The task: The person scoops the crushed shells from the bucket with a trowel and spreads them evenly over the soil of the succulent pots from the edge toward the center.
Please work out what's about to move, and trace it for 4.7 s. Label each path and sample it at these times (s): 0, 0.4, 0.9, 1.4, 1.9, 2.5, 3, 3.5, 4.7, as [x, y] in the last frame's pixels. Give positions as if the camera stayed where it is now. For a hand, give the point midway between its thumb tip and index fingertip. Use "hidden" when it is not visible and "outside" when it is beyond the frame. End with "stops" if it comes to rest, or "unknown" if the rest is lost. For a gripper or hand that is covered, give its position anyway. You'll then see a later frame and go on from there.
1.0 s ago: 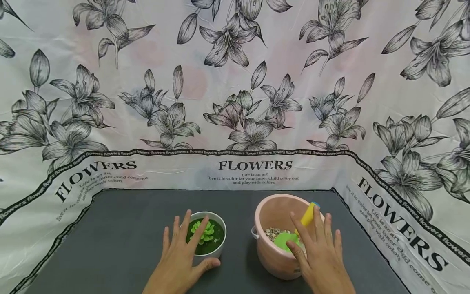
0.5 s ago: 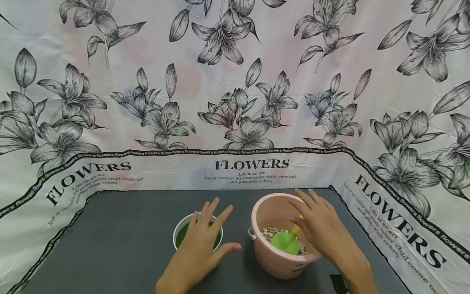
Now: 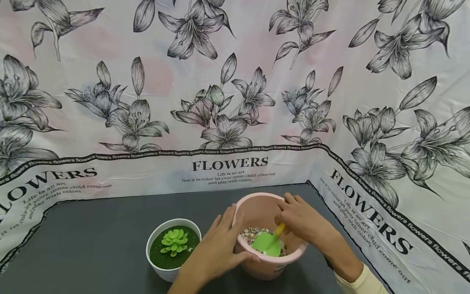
green trowel with yellow handle: [276, 234] [281, 214] [268, 226] [269, 226] [278, 221] [289, 218] [285, 214] [253, 217] [212, 222]
left hand: [253, 229] [253, 230] [253, 229] [253, 227] [252, 228] [250, 227] [240, 226] [207, 225] [175, 231]
right hand: [284, 228] [293, 209] [277, 220] [280, 219] [288, 214] [299, 214] [296, 209] [265, 212] [226, 216]

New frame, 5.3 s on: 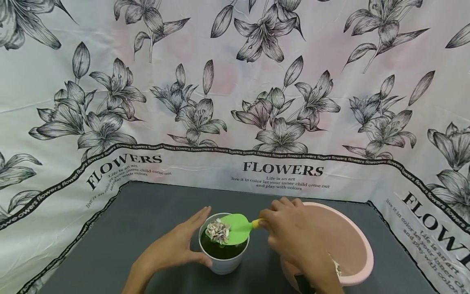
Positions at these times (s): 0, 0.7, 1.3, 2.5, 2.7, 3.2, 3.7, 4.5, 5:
green trowel with yellow handle: [250, 225] [234, 231] [229, 229] [332, 216] [352, 223] [341, 236] [334, 245] [323, 243] [331, 238]
left hand: [217, 231] [215, 232] [212, 243] [248, 232] [275, 229] [301, 239] stops
right hand: [264, 221] [255, 228] [250, 226] [347, 217] [361, 221] [354, 236] [344, 248] [337, 239] [349, 238]

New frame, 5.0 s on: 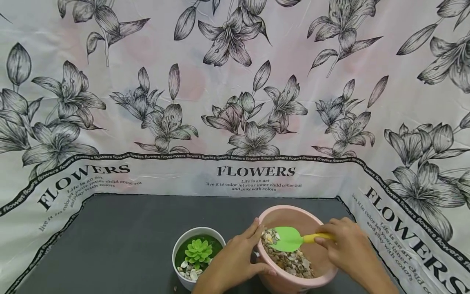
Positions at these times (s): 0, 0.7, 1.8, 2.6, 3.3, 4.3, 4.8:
green trowel with yellow handle: [302, 239] [313, 236] [279, 228] [230, 246] [207, 245] [216, 239] [272, 222]
left hand: [273, 244] [269, 239] [212, 245] [188, 248] [191, 253] [188, 260] [200, 241]
right hand: [317, 238] [330, 233] [296, 225] [245, 240] [225, 237] [235, 231] [285, 220]

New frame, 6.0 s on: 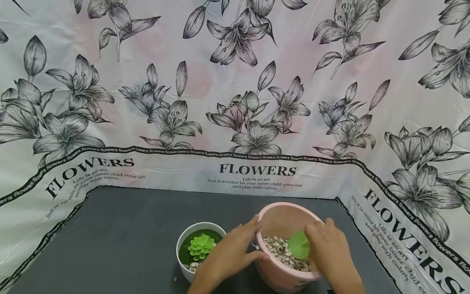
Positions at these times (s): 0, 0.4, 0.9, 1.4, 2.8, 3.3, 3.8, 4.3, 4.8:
green trowel with yellow handle: [305, 241] [296, 240] [294, 243] [300, 240] [309, 233] [295, 231] [279, 232] [263, 233] [243, 240]
left hand: [269, 238] [270, 238] [271, 240] [270, 238] [260, 230] [243, 227] [225, 229] [207, 232] [195, 243]
right hand: [316, 244] [311, 240] [302, 238] [314, 235] [332, 231] [317, 228] [300, 227] [283, 227] [262, 232]

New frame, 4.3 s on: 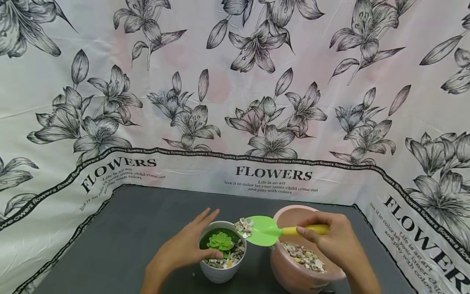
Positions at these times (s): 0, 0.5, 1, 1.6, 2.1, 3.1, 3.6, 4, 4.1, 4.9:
green trowel with yellow handle: [280, 232] [261, 238] [241, 243] [230, 240] [233, 236] [321, 229] [336, 239] [325, 247] [327, 248] [310, 244]
left hand: [225, 230] [214, 240] [214, 240] [212, 247] [214, 249] [237, 228] [281, 228] [289, 238] stops
right hand: [300, 227] [279, 231] [255, 239] [243, 239] [247, 235] [336, 231] [343, 240] [334, 246] [334, 248] [324, 236]

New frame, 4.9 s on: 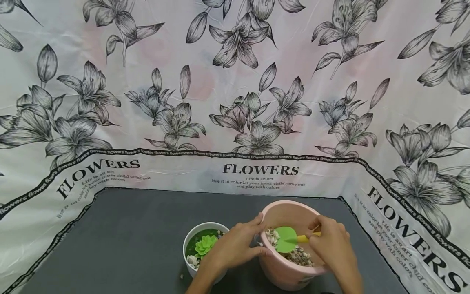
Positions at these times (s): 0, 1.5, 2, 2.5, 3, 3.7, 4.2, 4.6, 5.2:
green trowel with yellow handle: [297, 239] [316, 231] [299, 231] [273, 232] [248, 237] [221, 239] [216, 238] [213, 236] [221, 234]
left hand: [274, 235] [268, 230] [252, 227] [228, 216] [207, 218] [202, 244] [200, 251] stops
right hand: [311, 230] [340, 225] [324, 224] [294, 222] [268, 226] [234, 232] [227, 233] [222, 233] [230, 231]

